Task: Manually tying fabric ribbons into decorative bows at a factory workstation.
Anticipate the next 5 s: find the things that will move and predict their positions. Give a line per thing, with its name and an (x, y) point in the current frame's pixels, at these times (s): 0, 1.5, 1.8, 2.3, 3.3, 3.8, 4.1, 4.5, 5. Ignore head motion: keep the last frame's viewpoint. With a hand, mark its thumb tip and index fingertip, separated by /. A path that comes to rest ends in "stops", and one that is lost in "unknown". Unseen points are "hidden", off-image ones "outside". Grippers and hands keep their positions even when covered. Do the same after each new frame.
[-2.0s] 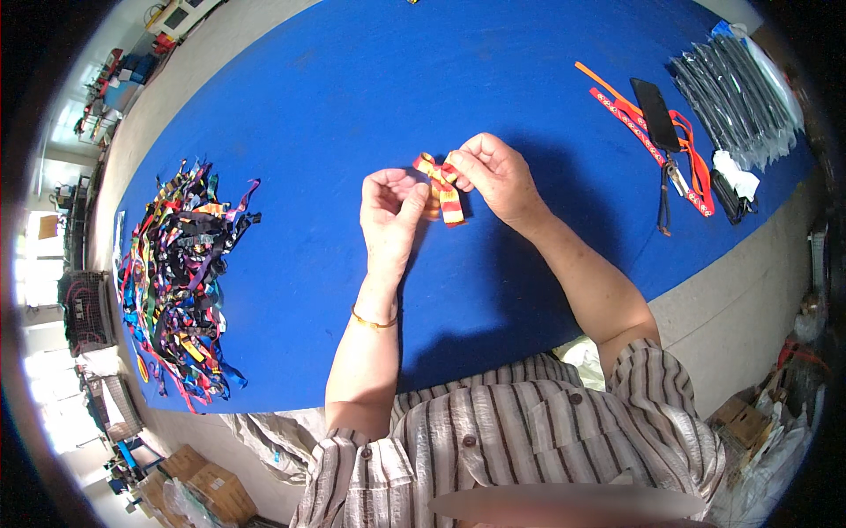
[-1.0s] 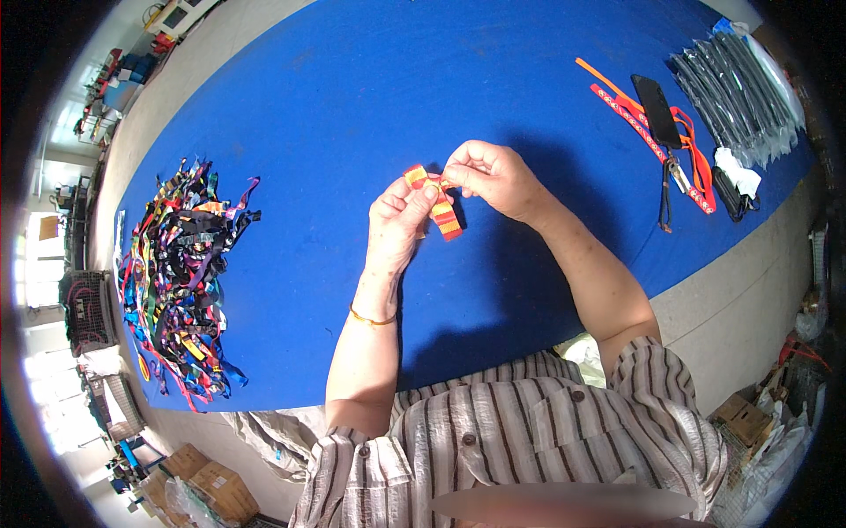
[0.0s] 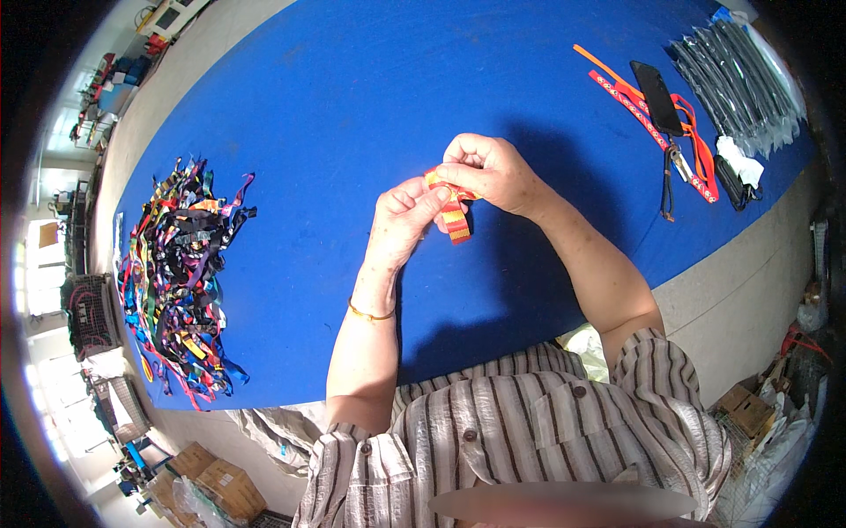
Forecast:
red and yellow striped ribbon bow: (451, 201) (426, 177) (423, 172) (429, 179) (436, 183) (436, 180) (438, 170) (436, 175) (433, 179)
left hand: (446, 187)/(456, 189) (414, 168)/(427, 167) (412, 169)/(417, 168) (417, 172)/(422, 173) (431, 180)/(434, 173) (435, 179)/(438, 175) (406, 170)/(420, 161) stops
right hand: (441, 171)/(449, 176) (450, 167)/(440, 153) (441, 183)/(437, 164) (448, 162)/(437, 156) (451, 163)/(444, 165) (448, 155)/(432, 154) (455, 145)/(441, 147) (453, 150)/(442, 153) (448, 158)/(439, 158)

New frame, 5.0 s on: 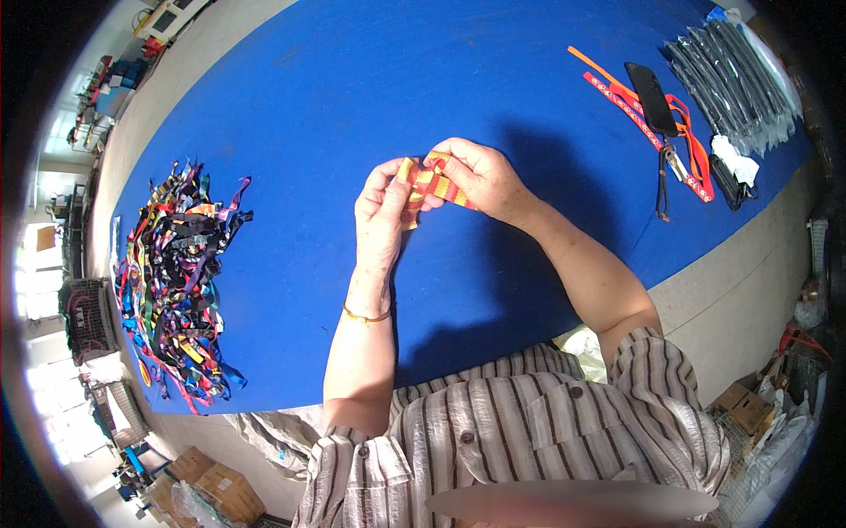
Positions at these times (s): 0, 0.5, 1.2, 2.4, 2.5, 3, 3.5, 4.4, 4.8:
red and yellow striped ribbon bow: (428, 182) (428, 182) (423, 182) (439, 187) (439, 187) (446, 176) (446, 176) (442, 180) (438, 178)
left hand: (402, 174)/(414, 163) (405, 176)/(408, 172) (385, 176)/(405, 177) (422, 178)/(418, 170) (425, 181)/(416, 171) (415, 187)/(410, 181) outside (418, 192)/(408, 186) (391, 188)/(395, 183)
right hand: (443, 161)/(434, 161) (443, 162)/(427, 156) (441, 160)/(426, 155) (433, 171)/(433, 170) (434, 173)/(434, 173) (474, 125)/(483, 126) (475, 122)/(478, 123) (441, 160)/(442, 156) (452, 176)/(451, 174)

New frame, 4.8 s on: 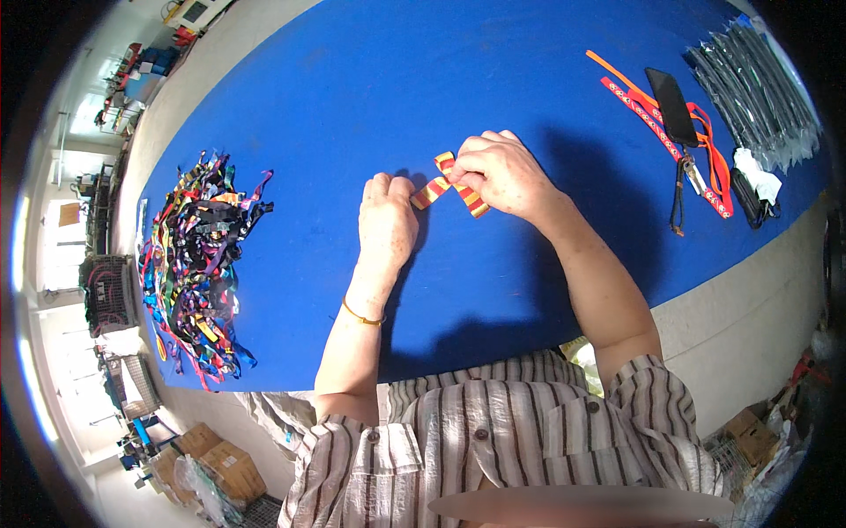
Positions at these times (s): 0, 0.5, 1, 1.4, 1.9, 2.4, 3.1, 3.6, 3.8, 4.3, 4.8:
red and yellow striped ribbon bow: (448, 181) (455, 180) (460, 180) (458, 177) (465, 173) (465, 170) (464, 172) (464, 168) (454, 168) (466, 167) (463, 162)
left hand: (402, 188)/(406, 183) (443, 186)/(434, 194) (450, 199)/(455, 172) (455, 208)/(456, 178) (460, 213)/(460, 175) (463, 204)/(464, 166) (458, 208)/(460, 169) (466, 208)/(463, 167) (459, 211)/(459, 173) (481, 212)/(472, 185) (481, 207)/(474, 184)
right hand: (463, 179)/(462, 177) (462, 178)/(465, 173) (467, 167)/(463, 163) (452, 154)/(451, 144) (470, 133)/(474, 131) (478, 150)/(492, 151) (492, 190)/(509, 183) (474, 155)/(479, 153) (468, 161)/(473, 153) (478, 159)/(484, 157) (480, 156)/(484, 154)

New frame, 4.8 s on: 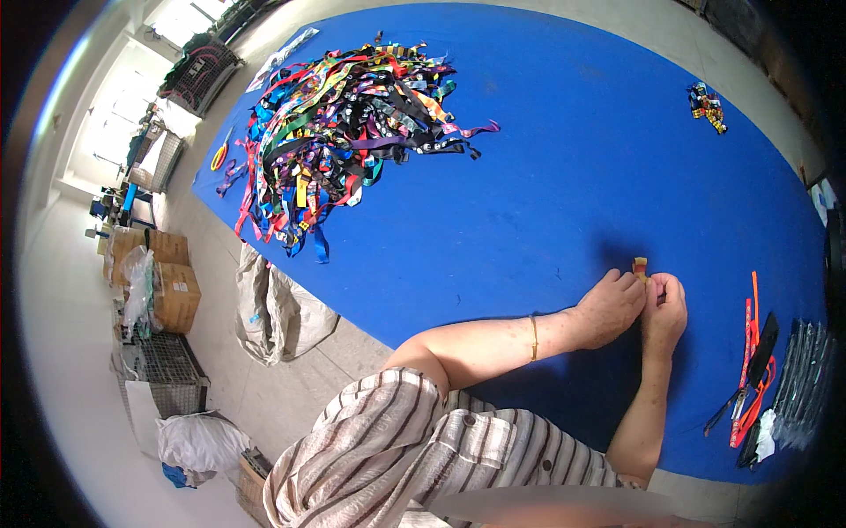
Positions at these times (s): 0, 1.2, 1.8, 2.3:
long black ribbon: hidden (326, 146) (352, 139) (516, 218)
left hand: (624, 312)/(633, 293) (343, 145)/(338, 151) (390, 137)/(390, 140) (588, 270)/(586, 277)
right hand: (653, 280)/(655, 280) (650, 277)/(651, 278) (652, 278)/(654, 280) (636, 284)/(632, 288)

